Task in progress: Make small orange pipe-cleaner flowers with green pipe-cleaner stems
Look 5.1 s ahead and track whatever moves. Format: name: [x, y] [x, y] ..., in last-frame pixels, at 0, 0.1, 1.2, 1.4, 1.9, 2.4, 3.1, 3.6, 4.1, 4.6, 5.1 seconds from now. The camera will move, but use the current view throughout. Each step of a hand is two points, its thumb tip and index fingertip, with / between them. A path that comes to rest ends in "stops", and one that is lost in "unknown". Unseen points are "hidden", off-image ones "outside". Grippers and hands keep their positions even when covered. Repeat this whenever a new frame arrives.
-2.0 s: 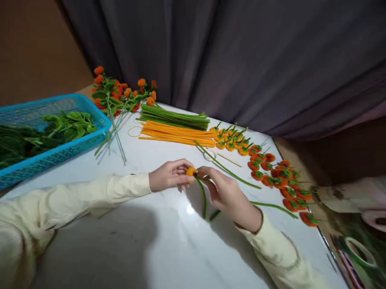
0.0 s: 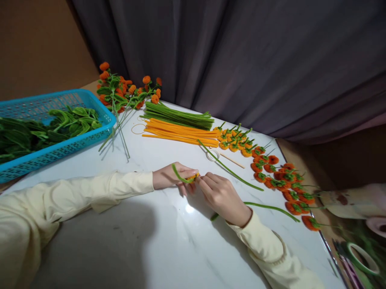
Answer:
orange pipe-cleaner flower with green stem: [191, 178] [191, 178] [195, 176] [194, 177] [195, 176] [196, 173] [194, 175] [193, 176] [195, 176] [195, 175] [197, 172]
left hand: [204, 172]/[199, 185] [204, 172]/[200, 184] [200, 171]/[203, 174] [201, 173]/[205, 174] [198, 177]/[205, 172] [194, 175]/[204, 169] [203, 169]/[205, 170] [200, 171]/[204, 171] [195, 174]/[201, 171] [201, 167]/[206, 172] [201, 176]/[200, 171]
right hand: [200, 182]/[198, 188] [201, 182]/[199, 190] [202, 180]/[197, 181] [201, 180]/[197, 182] [201, 182]/[195, 183] [197, 179]/[195, 186] [203, 182]/[196, 182] [200, 183]/[195, 182] [198, 178]/[196, 185] [199, 177]/[196, 183] [197, 174]/[196, 184]

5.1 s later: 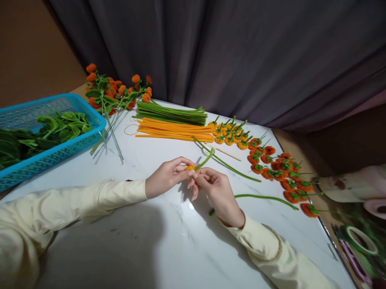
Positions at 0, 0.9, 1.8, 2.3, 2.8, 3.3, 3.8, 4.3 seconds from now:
orange pipe-cleaner flower with green stem: [192, 169] [191, 173] [193, 168] [191, 177] [193, 179] [193, 180] [192, 182] [194, 177]
left hand: [195, 172]/[195, 168] [191, 161]/[196, 175] [192, 160]/[195, 170] [196, 172]/[190, 180] [197, 174]/[195, 177] [197, 174]/[193, 179] [195, 180]/[192, 180] [195, 171]/[195, 175]
right hand: [192, 170]/[192, 181] [203, 171]/[195, 174] [199, 174]/[197, 170] [197, 175]/[196, 172] [197, 175]/[197, 172] [197, 175]/[196, 173] [195, 178]/[196, 175] [200, 173]/[198, 171]

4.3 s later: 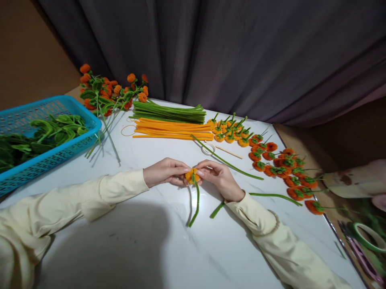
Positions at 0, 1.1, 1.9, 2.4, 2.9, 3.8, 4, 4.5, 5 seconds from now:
left hand: [194, 171]/[194, 175] [194, 171]/[195, 169] [192, 178]/[192, 172] [193, 173]/[192, 167] [192, 177]/[192, 170] [194, 178]/[197, 174] [194, 179]/[197, 176] [195, 178]/[192, 176] [193, 174]/[199, 176]
right hand: [199, 173]/[197, 171] [198, 177]/[198, 175] [194, 174]/[193, 175] [201, 177]/[198, 175] [197, 184]/[197, 179] [201, 186]/[196, 184] [199, 185]/[194, 186] [198, 185]/[196, 183] [200, 183]/[197, 182]

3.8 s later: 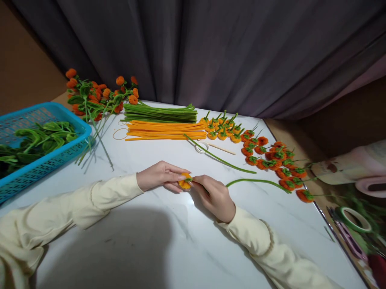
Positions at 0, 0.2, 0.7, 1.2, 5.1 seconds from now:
orange pipe-cleaner flower with green stem: [186, 181] [186, 182] [186, 180] [183, 180] [185, 165]

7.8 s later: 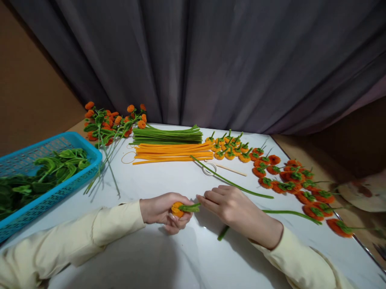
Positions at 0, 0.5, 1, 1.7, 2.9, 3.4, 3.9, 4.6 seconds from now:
orange pipe-cleaner flower with green stem: [180, 209] [186, 201] [190, 197] [195, 213] [195, 199] [196, 196] [194, 200] [195, 200]
left hand: [194, 204]/[179, 218] [193, 182]/[191, 209] [192, 184]/[198, 195] [196, 202]/[210, 197] [196, 187]/[200, 206] [193, 190]/[198, 189] [192, 195]/[194, 192] [196, 208]/[193, 201]
right hand: [204, 203]/[199, 202] [204, 201]/[196, 206] [195, 203]/[195, 199] [192, 207]/[196, 210] [213, 206]/[202, 206] [201, 187]/[204, 201] [198, 199]/[197, 200] [199, 201]/[199, 200]

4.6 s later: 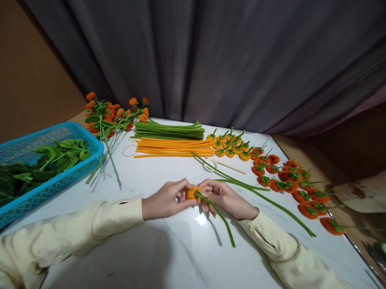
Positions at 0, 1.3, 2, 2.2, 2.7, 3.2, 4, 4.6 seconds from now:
left hand: [196, 202]/[194, 195] [190, 199]/[192, 195] [192, 195]/[194, 186] [193, 196]/[198, 187] [195, 200]/[200, 186] [199, 204]/[200, 194] [197, 188]/[203, 188] [196, 183]/[204, 185]
right hand: [199, 195]/[200, 194] [200, 203]/[197, 211] [204, 203]/[198, 208] [211, 199]/[199, 198] [210, 198]/[197, 193] [211, 202]/[199, 203] [210, 196]/[199, 200] [204, 204]/[198, 197]

